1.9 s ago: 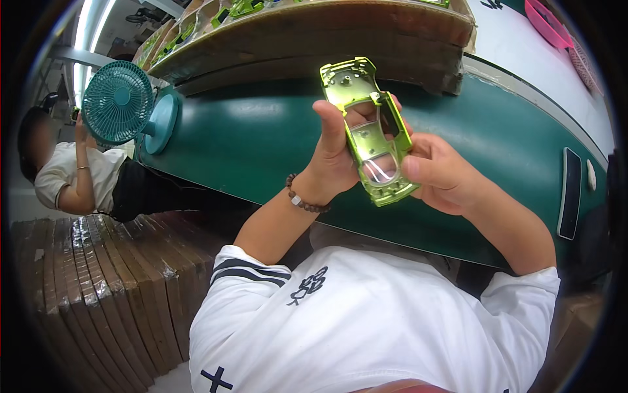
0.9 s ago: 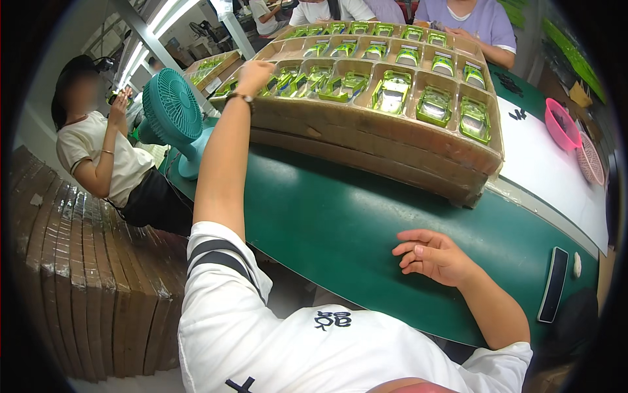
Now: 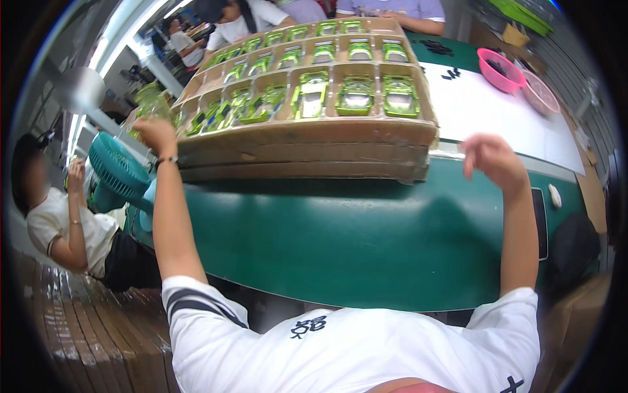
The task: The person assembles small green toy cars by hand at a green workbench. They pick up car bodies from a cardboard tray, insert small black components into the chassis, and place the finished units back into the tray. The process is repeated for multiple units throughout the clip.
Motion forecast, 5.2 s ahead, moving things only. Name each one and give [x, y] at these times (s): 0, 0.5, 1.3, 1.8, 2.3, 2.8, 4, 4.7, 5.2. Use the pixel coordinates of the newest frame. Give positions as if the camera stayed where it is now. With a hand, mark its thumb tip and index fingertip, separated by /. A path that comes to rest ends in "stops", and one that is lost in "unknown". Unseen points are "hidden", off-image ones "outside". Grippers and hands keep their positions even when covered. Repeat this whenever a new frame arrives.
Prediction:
green toy car body: [152, 106] [376, 211] [383, 207] [392, 203] [386, 221] [401, 239] [372, 212] [270, 130] [183, 113]
small black plastic part: hidden hidden hidden hidden [458, 208] hidden [445, 198] [448, 198] [442, 199]
left hand: [151, 116]/[144, 119] [378, 215]/[384, 188] [380, 215]/[391, 188] [398, 231]/[398, 186] [391, 238]/[389, 202] [398, 246]/[411, 224] [357, 197]/[377, 189] [267, 125]/[261, 119] [187, 120]/[178, 116]
right hand: [484, 153]/[460, 149] [436, 83]/[444, 80] [472, 117]/[464, 107] [464, 106]/[465, 104] [460, 215]/[459, 191] [411, 235]/[407, 232] [451, 195]/[444, 190] [454, 195]/[448, 190] [448, 196]/[444, 190]

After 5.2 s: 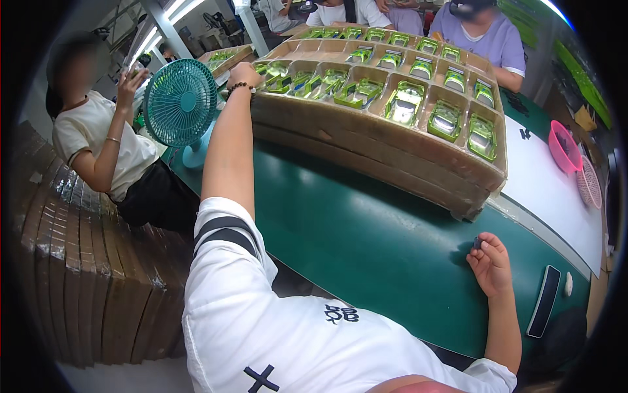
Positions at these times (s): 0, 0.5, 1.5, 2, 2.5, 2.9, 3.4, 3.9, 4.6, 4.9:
green toy car body: [484, 93] [484, 93] [454, 237] [444, 242] [452, 258] [451, 262] [448, 263] [450, 260] [454, 251] [456, 253]
small black plastic part: [478, 243] [471, 243] [485, 238] [470, 271] hidden hidden hidden hidden hidden hidden
left hand: [261, 78]/[252, 71] [447, 62]/[431, 54] [439, 250]/[458, 206] [433, 212]/[454, 223] [452, 256]/[464, 242] [452, 258]/[463, 245] [450, 262]/[461, 247] [449, 252]/[461, 244] [441, 261]/[445, 255] [442, 265]/[445, 261]
right hand: [484, 242]/[482, 236] [479, 245]/[477, 235] [492, 244]/[488, 233] [477, 272]/[479, 260] [452, 268]/[452, 260] [453, 267]/[450, 256] [444, 265]/[446, 263] [439, 267]/[451, 257] [455, 269]/[458, 263] [453, 272]/[455, 262]

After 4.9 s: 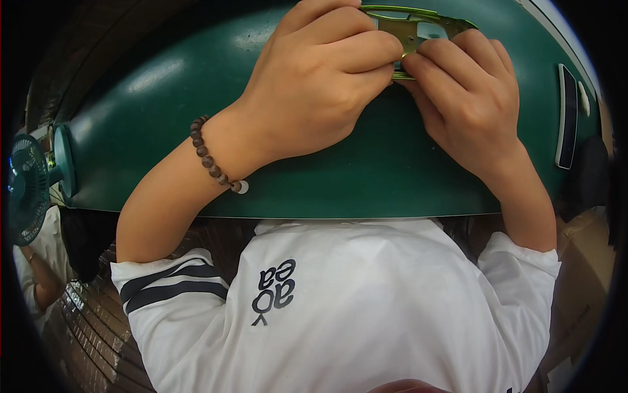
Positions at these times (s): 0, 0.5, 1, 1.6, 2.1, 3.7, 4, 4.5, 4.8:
green toy car body: [407, 41] [406, 29] [410, 44] [427, 101] [434, 119] [404, 59] [384, 73] [369, 68] [380, 82]
left hand: [387, 74]/[389, 64] [380, 57]/[393, 45] [362, 70]/[377, 28] [405, 137]/[396, 53] [396, 50]/[409, 75] [380, 132]/[407, 13] [373, 151]/[368, 30] [364, 122]/[351, 38] [372, 135]/[357, 46]
right hand: [417, 79]/[412, 58] [418, 64]/[421, 47] [423, 71]/[436, 30] [468, 51]/[445, 6] [474, 68]/[464, 11] [443, 94]/[442, 73] [446, 107]/[449, 71] unknown

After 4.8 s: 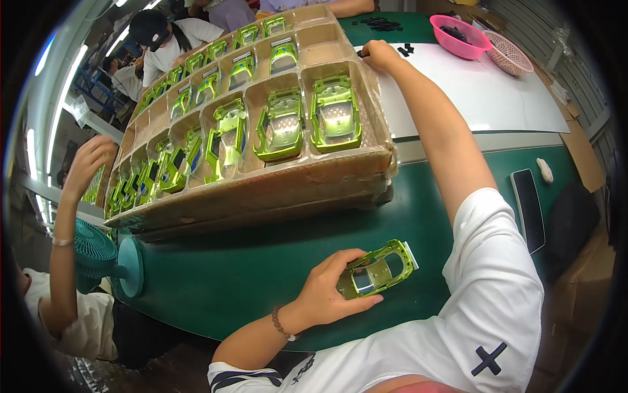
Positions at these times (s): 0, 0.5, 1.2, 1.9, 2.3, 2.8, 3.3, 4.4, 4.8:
green toy car body: [377, 271] [377, 269] [375, 274] [385, 269] [384, 271] [380, 272] [387, 273] [393, 287] [388, 282]
small black plastic part: [362, 53] [362, 53] [405, 34] [380, 259] [380, 261] [376, 262] hidden hidden hidden
left hand: [376, 300]/[363, 253] [378, 297]/[368, 250] [376, 303]/[367, 252] [378, 288]/[371, 248] [384, 291]/[376, 252] [380, 287]/[375, 255] [372, 261]/[373, 251] [376, 273]/[379, 255] [371, 280]/[382, 255]
right hand: [367, 59]/[365, 55] [371, 56]/[369, 55] [412, 44]/[407, 32] [401, 252]/[394, 246] [400, 256]/[391, 252] [396, 260]/[391, 256] [393, 252]/[401, 240] [399, 272]/[396, 245] [400, 264]/[395, 259]

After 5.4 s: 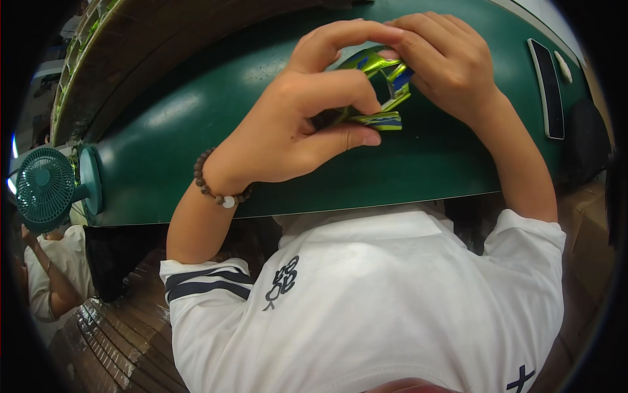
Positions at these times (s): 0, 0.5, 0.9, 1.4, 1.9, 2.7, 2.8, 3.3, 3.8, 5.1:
green toy car body: [373, 86] [370, 61] [374, 59] [370, 55] [350, 62] [357, 119] [356, 120] [368, 75] [367, 76] hidden
left hand: [369, 136]/[362, 117] [365, 112]/[362, 93] [363, 123]/[358, 113] [369, 110]/[361, 107] [341, 91]/[335, 18] [310, 89]/[357, 51] [312, 67]/[356, 54] [352, 114]/[347, 18] [352, 111]/[353, 22] [220, 50]/[170, 12]
right hand: [402, 49]/[389, 33] [409, 131]/[415, 103] [397, 129]/[406, 119] [392, 115]/[400, 108] [425, 70]/[421, 63] [409, 136]/[416, 15] [406, 136]/[398, 46] [404, 106]/[410, 48] [404, 112]/[410, 53] unknown

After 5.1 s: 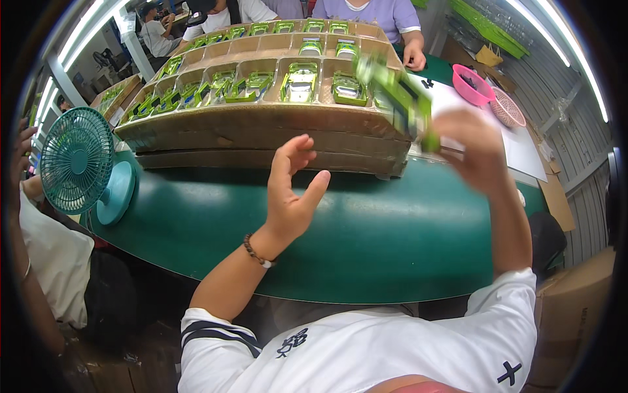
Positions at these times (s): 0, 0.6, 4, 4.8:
green toy car body: [397, 96] [386, 49] [380, 57] [380, 57]
green toy car body: [345, 48] [345, 48] [400, 224] [404, 222]
left hand: [334, 184]/[317, 139] [354, 211]/[358, 175] [384, 216]/[379, 208] [387, 215]/[379, 208]
right hand: [432, 144]/[430, 132] [394, 69]/[391, 61] [447, 106]/[444, 102] [437, 100]/[434, 95]

